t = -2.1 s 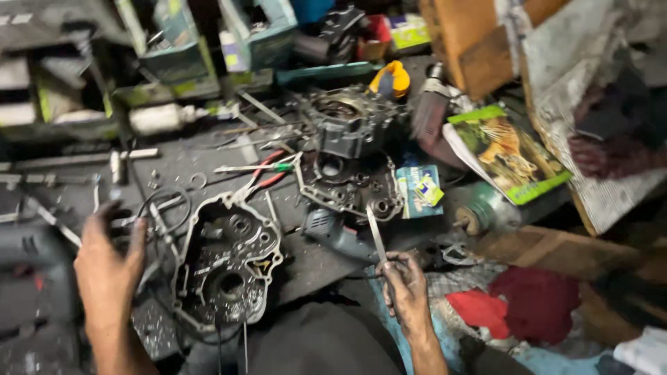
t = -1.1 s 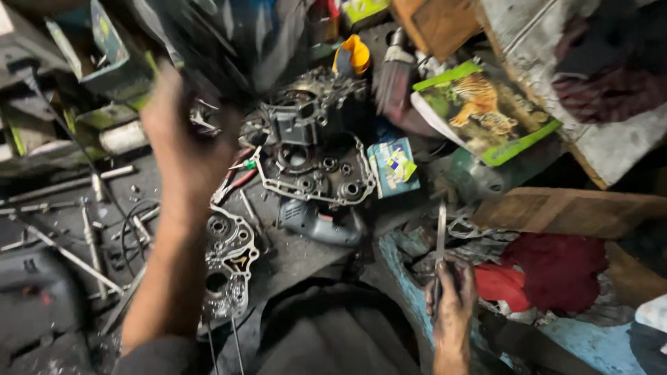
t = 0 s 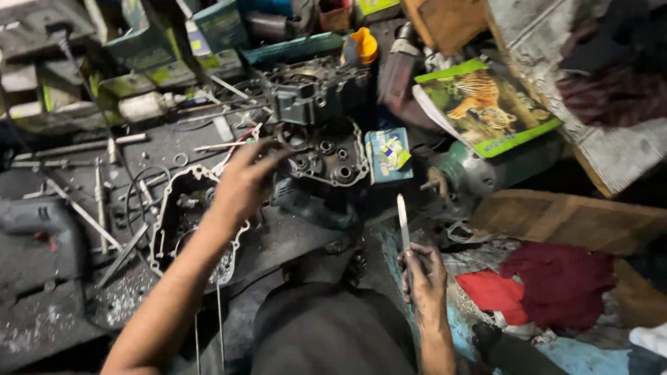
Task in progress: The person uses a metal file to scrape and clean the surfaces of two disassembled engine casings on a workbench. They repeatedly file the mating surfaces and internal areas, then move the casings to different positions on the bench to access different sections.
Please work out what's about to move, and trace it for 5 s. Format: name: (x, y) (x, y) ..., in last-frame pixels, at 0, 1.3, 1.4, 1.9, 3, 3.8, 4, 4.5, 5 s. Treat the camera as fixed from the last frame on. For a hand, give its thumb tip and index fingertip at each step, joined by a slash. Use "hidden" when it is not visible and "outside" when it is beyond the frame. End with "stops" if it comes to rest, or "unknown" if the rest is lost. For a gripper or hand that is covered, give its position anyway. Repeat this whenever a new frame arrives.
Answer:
flat metal file: (404, 231) (361, 226) (361, 227) (383, 239) (328, 188) (336, 197) (330, 210) (335, 188) (330, 208)
black cloth with white stripes: (275, 167) (250, 108) (253, 126) (245, 120) (192, 147) stops
left hand: (267, 183)/(285, 157) (247, 134)/(264, 110) (248, 138)/(263, 117) (240, 125)/(251, 119) (313, 192)/(305, 167) (314, 193)/(305, 168) stops
right hand: (408, 252)/(409, 248) (369, 254)/(371, 247) (368, 255)/(370, 248) (387, 266)/(389, 257) (325, 218)/(333, 208) (333, 223)/(339, 212) (326, 222)/(333, 212) (326, 227)/(334, 221) (325, 222)/(332, 218)

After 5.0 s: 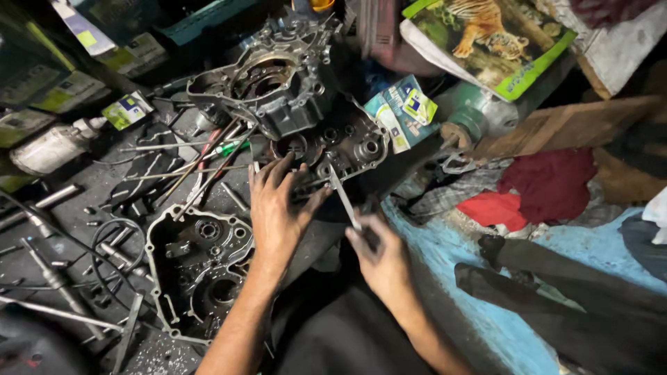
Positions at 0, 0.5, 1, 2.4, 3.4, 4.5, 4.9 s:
flat metal file: (344, 198) (342, 192) (344, 184) (449, 187) (382, 189) (290, 248) (290, 236)
grey engine casing with round bore and small gear: (271, 81) (271, 81) (271, 81) (271, 67) (271, 201) stops
left hand: (326, 194)/(303, 170) (324, 192)/(302, 168) (325, 192)/(302, 167) (217, 137)/(194, 129) (249, 296)/(205, 277) (295, 257)/(215, 245) (295, 257)/(226, 245)
right hand: (344, 216)/(350, 208) (346, 222)/(351, 216) (346, 222)/(352, 217) (460, 223)/(458, 203) (409, 221)/(402, 200) (320, 274)/(316, 257) (327, 272)/(326, 260)

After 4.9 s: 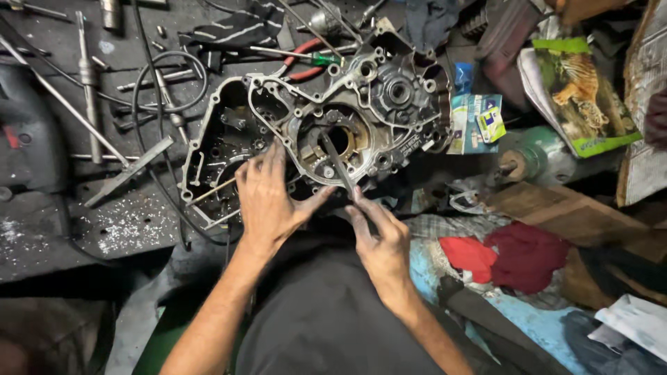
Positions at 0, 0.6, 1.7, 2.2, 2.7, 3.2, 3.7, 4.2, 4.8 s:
flat metal file: (340, 168) (347, 157) (347, 140) (357, 138) (358, 136) (357, 147) (368, 164) (367, 164) (369, 152)
grey engine casing with round bore and small gear: (349, 120) (351, 108) (352, 100) (353, 96) (352, 95) (356, 92) stops
left hand: (331, 190)/(277, 143) (336, 178)/(281, 133) (339, 168)/(285, 122) (340, 166)/(285, 119) (340, 168)/(285, 122) stops
right hand: (355, 217)/(361, 206) (360, 205)/(366, 192) (361, 199)/(367, 188) (368, 193)/(373, 180) (371, 192)/(376, 183) (367, 191)/(371, 180) (372, 190)/(376, 181) stops

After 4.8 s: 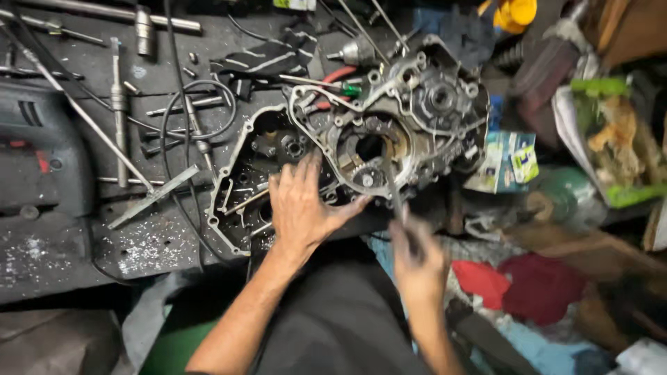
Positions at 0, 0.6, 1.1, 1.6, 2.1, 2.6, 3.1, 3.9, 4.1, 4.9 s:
flat metal file: (393, 187) (390, 179) (412, 193) (431, 201) (380, 175) (376, 169) (389, 170) (404, 169) (400, 163) (376, 167)
grey engine casing with round bore and small gear: (386, 127) (383, 127) (380, 115) (378, 114) (382, 116) (380, 117) (381, 114) (384, 124) stops
left hand: (366, 201)/(315, 152) (363, 195)/(312, 147) (358, 185)/(305, 143) (354, 182)/(304, 142) (372, 193)/(305, 138) (383, 190)/(300, 130) (374, 186)/(291, 121) (385, 193)/(300, 123) (385, 193)/(302, 122) (377, 201)/(292, 124)
right hand: (394, 227)/(400, 213) (393, 224)/(400, 211) (412, 224)/(421, 204) (431, 246)/(443, 223) (399, 210)/(405, 189) (395, 199)/(397, 186) (419, 189)/(401, 186) (418, 208)/(425, 196) (416, 198)/(424, 187) (407, 203)/(408, 191)

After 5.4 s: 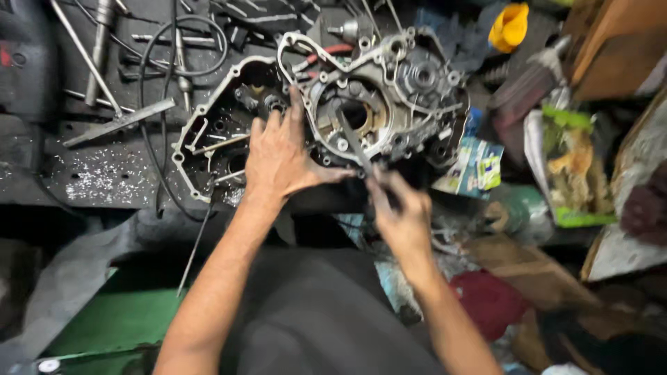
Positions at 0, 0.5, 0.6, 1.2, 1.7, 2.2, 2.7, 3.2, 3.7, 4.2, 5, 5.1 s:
flat metal file: (354, 144) (366, 169) (359, 143) (364, 158) (362, 155) (360, 129) (365, 171) (365, 138) (361, 168) (360, 144) (419, 222) (451, 225)
grey engine casing with round bore and small gear: (370, 98) (372, 100) (373, 101) (372, 98) (370, 99) (372, 99) (371, 98) (371, 97) (370, 93) (366, 92) (355, 90) (349, 87)
left hand: (349, 183)/(284, 83) (350, 185)/(286, 85) (350, 185)/(287, 83) (352, 182)/(288, 83) (349, 180)/(285, 80) (350, 177)/(283, 78) (348, 179)/(284, 80) (351, 177)/(284, 76) (348, 176)/(283, 78) (343, 171)/(280, 74) (305, 158)/(270, 77) (294, 148)/(260, 71)
right hand: (375, 186)/(377, 174) (375, 187)/(378, 175) (374, 184)/(378, 176) (371, 188)/(374, 179) (371, 187)/(377, 177) (370, 184)/(376, 176) (366, 191)/(372, 183) (368, 187)/(374, 179) (365, 188)/(372, 180) (362, 182)/(370, 172) (412, 254)/(415, 248) (438, 256)/(441, 253)

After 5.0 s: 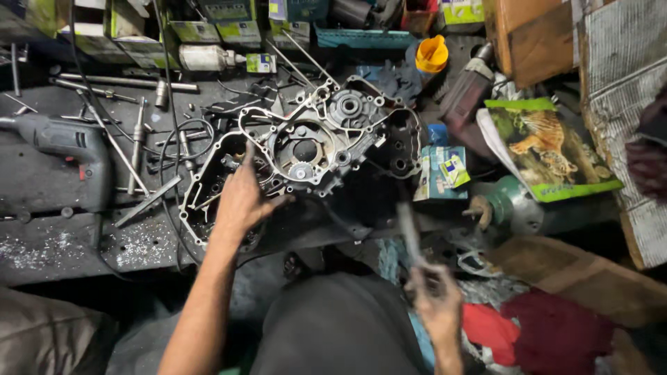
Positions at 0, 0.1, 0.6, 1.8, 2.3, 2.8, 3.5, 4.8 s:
flat metal file: (411, 237) (446, 235) (455, 218) hidden hidden hidden (313, 183) (314, 190)
grey engine casing with round bore and small gear: (317, 138) (315, 137) (322, 138) (312, 143) (298, 148) (284, 153) (303, 141) (299, 142)
left hand: (292, 202)/(247, 145) (281, 196)/(241, 144) (246, 177)/(225, 111) (327, 110)/(332, 74) (273, 184)/(228, 127) (301, 206)/(263, 181) (316, 206)/(266, 153) (316, 218)/(271, 152)
right hand: (412, 271)/(415, 265) (442, 269)/(446, 266) (453, 250)/(452, 245) unknown

